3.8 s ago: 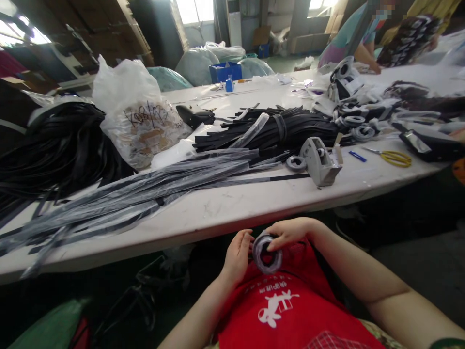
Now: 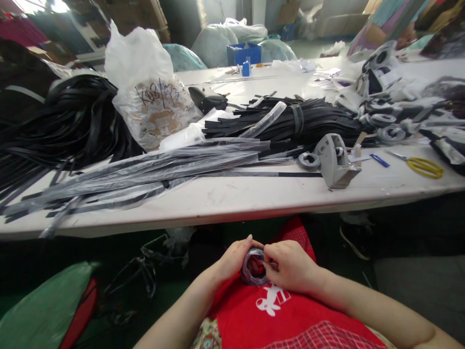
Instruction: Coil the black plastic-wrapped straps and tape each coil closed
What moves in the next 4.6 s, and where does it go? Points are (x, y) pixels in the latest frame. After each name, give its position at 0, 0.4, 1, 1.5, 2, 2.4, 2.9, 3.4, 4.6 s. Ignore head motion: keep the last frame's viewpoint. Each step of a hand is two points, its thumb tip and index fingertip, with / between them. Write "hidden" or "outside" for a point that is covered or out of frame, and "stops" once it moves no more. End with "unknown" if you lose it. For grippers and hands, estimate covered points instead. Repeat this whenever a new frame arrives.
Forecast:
black plastic-wrapped strap coil: (256, 267) (257, 271) (257, 276) (256, 276) (259, 278) (259, 277) (248, 264) (264, 244) (259, 238)
small piece of white tape: hidden (257, 252) (255, 251) (256, 250) (260, 261) (260, 268) (248, 251) (261, 235) (253, 226)
left hand: (254, 233)/(267, 253) (261, 257)/(264, 258) (257, 255)/(256, 267) (260, 254)/(256, 263) (262, 264)/(255, 260) (260, 264)/(258, 267) (249, 253)/(250, 251) (261, 240)/(258, 237) (249, 225)/(258, 226)
right hand: (269, 265)/(272, 268) (256, 250)/(259, 252) (252, 249)/(254, 255) (255, 247)/(259, 259) (257, 259)/(260, 260) (259, 258)/(261, 261) (259, 269)/(246, 247) (308, 217)/(300, 202) (355, 179)/(358, 185)

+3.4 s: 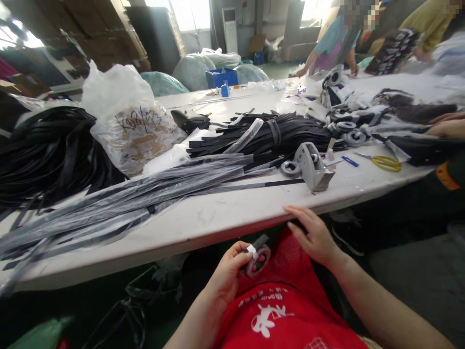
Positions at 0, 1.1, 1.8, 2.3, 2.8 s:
black plastic-wrapped strap coil: (256, 260) (252, 254) (250, 244) stops
small piece of white tape: (252, 250) (244, 242) (250, 232) (250, 232) hidden
small piece of white tape: hidden (331, 184) (253, 244) (250, 245) (251, 248)
left hand: (253, 255)/(250, 253) (241, 242)/(249, 241) (258, 248)/(254, 244) (255, 247)/(252, 245) (251, 243)/(251, 246)
right hand: (293, 225)/(285, 211) (331, 181)/(334, 187) (253, 246)/(260, 252) (252, 247)/(259, 256) (247, 250)/(251, 259)

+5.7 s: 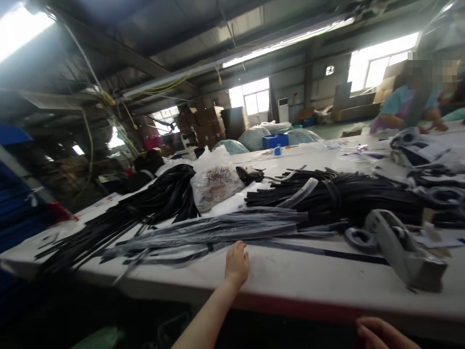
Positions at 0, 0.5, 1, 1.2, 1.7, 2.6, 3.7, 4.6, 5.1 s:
black plastic-wrapped strap: hidden (256, 273) (212, 307) (228, 296) (285, 344) outside (277, 319) (292, 315) (301, 314)
left hand: (244, 254)/(246, 247) (261, 277)/(262, 275) (202, 312)/(208, 310) (199, 316)/(203, 318) outside outside (267, 273)/(275, 270) (287, 316)/(289, 325) (295, 335)/outside

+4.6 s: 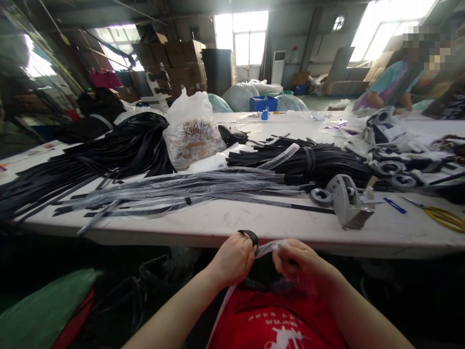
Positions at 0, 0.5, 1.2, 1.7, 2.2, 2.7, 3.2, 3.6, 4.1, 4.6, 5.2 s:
black plastic-wrapped strap: (260, 246) (268, 245) (249, 242) (242, 248) (261, 244) (245, 240) (260, 245) (239, 237) (250, 238) (244, 245) (229, 219)
left hand: (255, 248)/(256, 253) (260, 259)/(251, 270) (240, 223)/(241, 248) (235, 218)/(242, 224) (261, 247)/(253, 268) (230, 209)/(242, 218) (252, 237)/(255, 268) (225, 217)/(237, 234) (255, 244)/(252, 248) (230, 220)/(242, 249) (216, 203)/(228, 200)
right hand: (279, 243)/(277, 271) (284, 228)/(294, 249) (247, 255)/(243, 264) (248, 270)/(247, 282) (266, 236)/(265, 240) (244, 288)/(237, 299) (273, 239)/(270, 234) (251, 265)/(243, 266) (276, 247)/(272, 253) (256, 259)/(249, 256) (254, 277)/(248, 287)

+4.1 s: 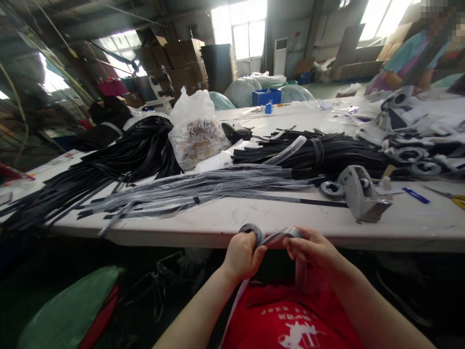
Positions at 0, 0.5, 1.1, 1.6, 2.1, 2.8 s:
black plastic-wrapped strap: (258, 236) (252, 243) (236, 218) (264, 238) (258, 246) (265, 224)
left hand: (263, 242)/(261, 246) (237, 219)/(250, 247) (222, 202)/(234, 199) (271, 246)/(265, 255) (255, 227)/(258, 249) (259, 217)/(266, 215)
right hand: (286, 244)/(281, 250) (265, 256)/(259, 253) (264, 275)/(259, 284) (292, 230)/(288, 241) (278, 243)/(273, 251) (275, 227)/(262, 238)

